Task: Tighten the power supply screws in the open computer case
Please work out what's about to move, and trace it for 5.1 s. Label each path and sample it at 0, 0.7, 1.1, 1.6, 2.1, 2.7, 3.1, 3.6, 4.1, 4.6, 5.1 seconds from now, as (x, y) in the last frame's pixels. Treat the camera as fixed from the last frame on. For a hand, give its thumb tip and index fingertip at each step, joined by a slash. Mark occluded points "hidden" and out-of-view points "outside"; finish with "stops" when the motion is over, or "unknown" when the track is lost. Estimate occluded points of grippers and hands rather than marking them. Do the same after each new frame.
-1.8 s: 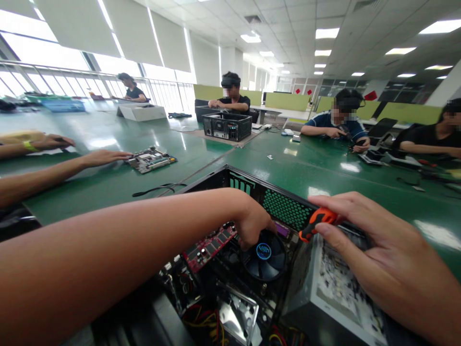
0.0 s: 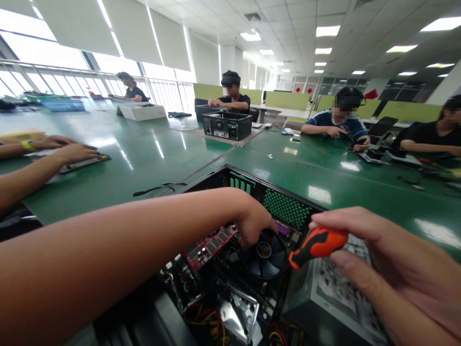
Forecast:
orange and black screwdriver: hidden (299, 263) (301, 258) (310, 279) (302, 259) (305, 262) (301, 263) (329, 233) (318, 224) (317, 228) (314, 222)
left hand: (246, 247)/(275, 247) (247, 248)/(279, 250) (245, 248)/(277, 248) (245, 251)/(280, 248) (246, 255)/(278, 244) (247, 256)/(281, 246) (248, 258)/(280, 247) (249, 258)/(284, 243) (245, 254)/(284, 235) (245, 251)/(285, 235) (247, 256)/(285, 235)

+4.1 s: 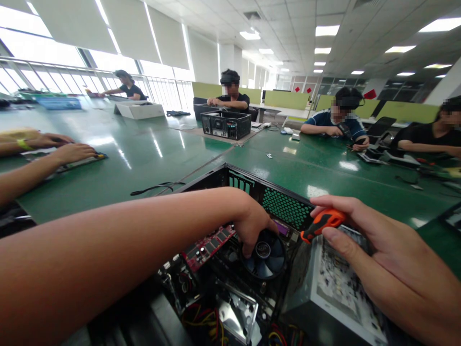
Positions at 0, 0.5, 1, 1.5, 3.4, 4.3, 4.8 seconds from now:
orange and black screwdriver: (318, 225) (316, 229) (314, 222) (314, 227) (305, 263) (297, 260) (301, 267)
left hand: (244, 255)/(282, 235) (243, 252)/(284, 236) (245, 256)/(284, 235) (244, 256)/(285, 238) (245, 260)/(276, 250) stops
right hand: (329, 235)/(315, 203) (325, 239)/(313, 212) (327, 232)/(313, 201) (322, 237)/(316, 217) (330, 277)/(310, 245) (319, 275)/(297, 241) (319, 284)/(303, 251)

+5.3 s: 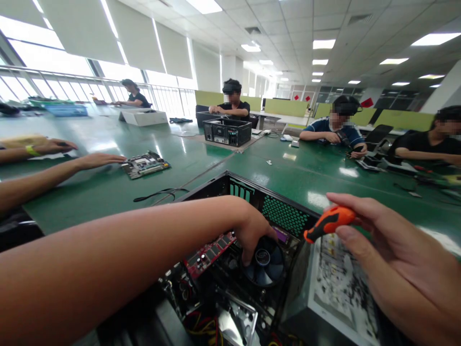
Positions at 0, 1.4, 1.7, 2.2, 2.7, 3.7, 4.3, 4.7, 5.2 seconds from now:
orange and black screwdriver: (324, 224) (311, 229) (310, 228) (313, 232) (316, 231) (315, 225) (308, 261) (300, 265) (306, 281)
left hand: (245, 267)/(281, 246) (246, 264)/(283, 242) (248, 268)/(283, 241) (245, 262)/(284, 242) (248, 263)/(284, 242) (249, 262)/(284, 243) (249, 267)/(276, 254) stops
right hand: (343, 237)/(330, 205) (325, 233)/(311, 207) (325, 235)/(311, 209) (321, 235)/(316, 219) (320, 236)/(317, 221) (329, 231)/(314, 208) (327, 266)/(309, 235) (319, 274)/(298, 245) (317, 298)/(314, 273)

